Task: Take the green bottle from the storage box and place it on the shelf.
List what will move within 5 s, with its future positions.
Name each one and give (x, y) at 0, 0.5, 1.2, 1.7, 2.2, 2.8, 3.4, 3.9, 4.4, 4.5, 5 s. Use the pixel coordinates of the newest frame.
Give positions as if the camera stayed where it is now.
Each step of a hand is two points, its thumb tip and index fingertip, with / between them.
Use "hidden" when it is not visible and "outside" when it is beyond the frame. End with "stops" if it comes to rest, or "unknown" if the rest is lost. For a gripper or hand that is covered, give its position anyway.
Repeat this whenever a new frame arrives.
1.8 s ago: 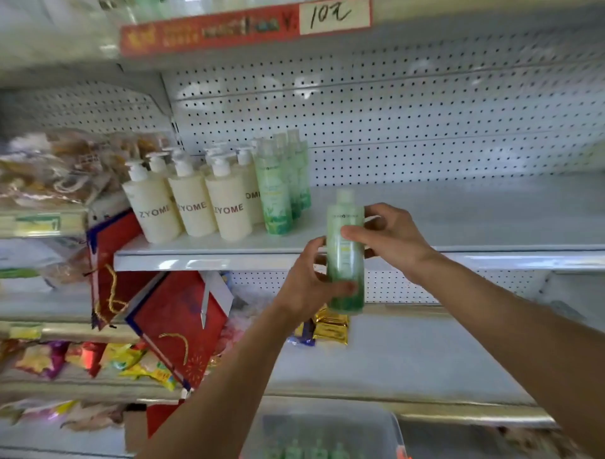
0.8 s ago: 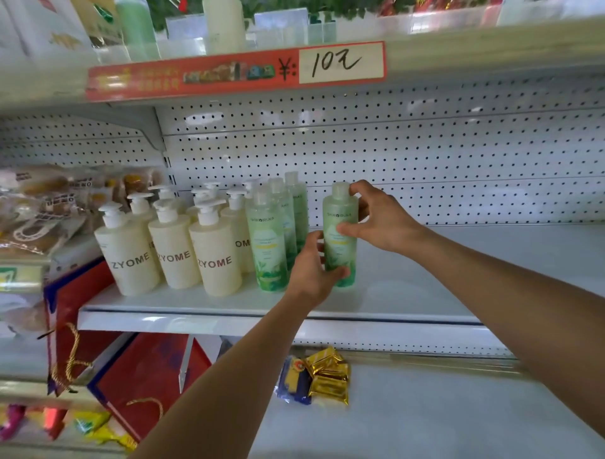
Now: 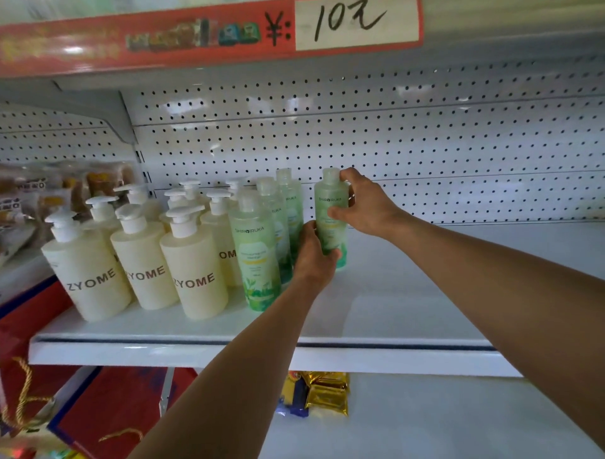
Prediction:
green bottle: hidden hidden outside outside outside outside outside outside outside outside (334, 345)
left hand: (337, 250)/(324, 228) (338, 260)/(318, 232) (341, 388)/(340, 357) outside outside outside outside outside outside outside (358, 404)/(320, 332)
right hand: (329, 210)/(335, 179) (345, 212)/(350, 179) (407, 389)/(391, 353) outside outside outside outside outside outside/(328, 408) (328, 437)/(328, 380) (328, 328)/(334, 270)

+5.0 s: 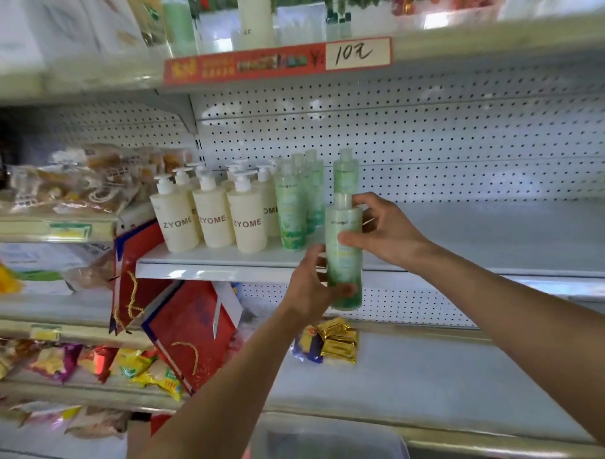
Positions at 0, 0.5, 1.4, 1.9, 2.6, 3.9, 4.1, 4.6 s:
green bottle: (343, 253) (344, 209) (339, 197) (340, 191) stops
left hand: (357, 288)/(334, 249) (353, 244)/(332, 205) (343, 225)/(320, 194) (335, 234)/(330, 223) (327, 367)/(328, 359) outside outside (352, 430)/(346, 425)
right hand: (339, 237)/(344, 204) (343, 202)/(348, 171) (336, 191)/(343, 166) (367, 205)/(361, 196) (362, 362)/(356, 348) outside outside outside

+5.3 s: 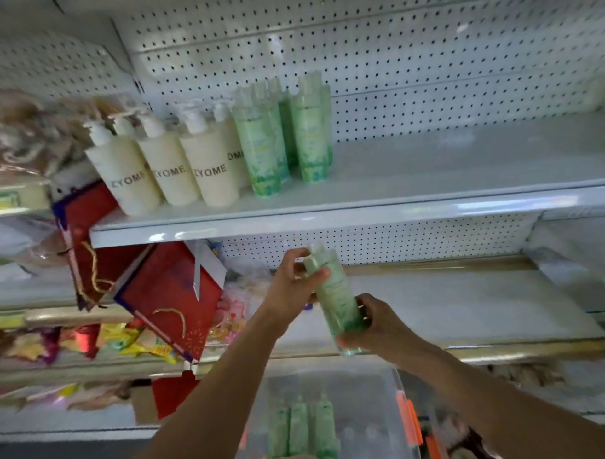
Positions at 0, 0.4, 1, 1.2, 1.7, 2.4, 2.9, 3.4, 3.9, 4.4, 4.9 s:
green bottle: (336, 299) (312, 195) (294, 143) (295, 143) (294, 145) (291, 136) stops
green bottle: (324, 426) (324, 426) (324, 426) (324, 426) (324, 426) (324, 426) (324, 426) (324, 426) (326, 434) (331, 432) (346, 416)
left hand: (327, 270)/(317, 257) (308, 173)/(294, 154) (294, 131)/(276, 107) (297, 130)/(280, 106) (292, 127)/(277, 103) (285, 152)/(280, 133) (299, 281)/(300, 278) (311, 380)/(311, 377) (330, 413)/(317, 410) (339, 414)/(323, 417) (353, 402)/(337, 394)
right hand: (338, 348)/(344, 313) (310, 257)/(326, 224) (289, 199)/(305, 170) (289, 195)/(305, 171) (292, 189)/(306, 172) (324, 194)/(322, 176) (346, 282)/(339, 270) (342, 394)/(343, 385) (323, 444)/(339, 440) (326, 455)/(342, 439) (343, 445)/(358, 423)

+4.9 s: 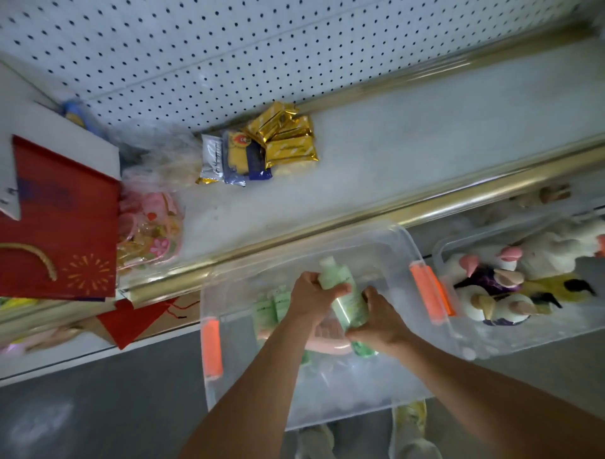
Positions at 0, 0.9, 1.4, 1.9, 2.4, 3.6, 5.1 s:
green bottle: (346, 306) (402, 147) hidden hidden outside outside outside
green bottle: (283, 304) (283, 304) hidden hidden hidden hidden (281, 319)
left hand: (352, 287)/(329, 280) (433, 50)/outside unknown
right hand: (346, 335)/(361, 305) (446, 271)/(428, 172) unknown

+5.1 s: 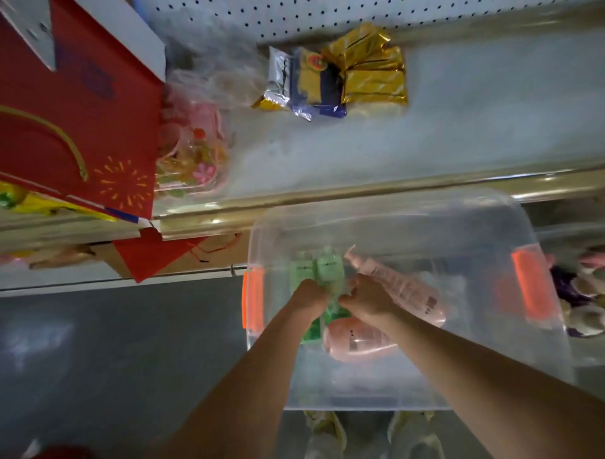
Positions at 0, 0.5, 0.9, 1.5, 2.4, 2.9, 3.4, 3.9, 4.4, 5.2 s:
green bottle: (331, 282) (339, 286) (346, 270) (419, 235) hidden hidden hidden hidden hidden hidden
left hand: (322, 294)/(321, 299) (324, 302)/(330, 292) (331, 307)/(333, 270) (476, 331)/(407, 228) unknown
right hand: (341, 299)/(345, 295) (332, 314)/(336, 300) (337, 303)/(349, 265) (459, 200)/(454, 175) unknown

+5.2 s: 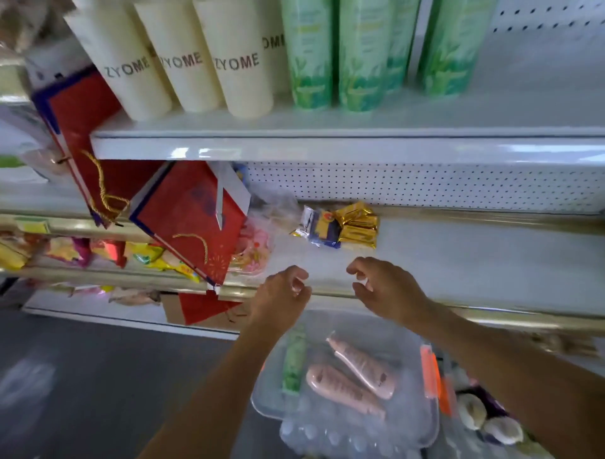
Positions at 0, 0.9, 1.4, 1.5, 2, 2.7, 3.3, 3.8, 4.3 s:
green bottle: (294, 362) (298, 350) (303, 352) (306, 351) (326, 330) (503, 201) outside outside outside
left hand: (308, 286)/(308, 277) (299, 371)/(286, 355) (311, 374)/(296, 352) (314, 374)/(300, 348) (336, 359)/(318, 319) (436, 251)/(407, 183) (477, 92)/(435, 6) (451, 83)/(413, 5) (448, 79)/(412, 5)
right hand: (354, 282)/(347, 268) (301, 344)/(310, 343) (304, 341)/(311, 344) (307, 339)/(313, 344) (325, 310)/(330, 307) (431, 166)/(445, 148) outside outside outside

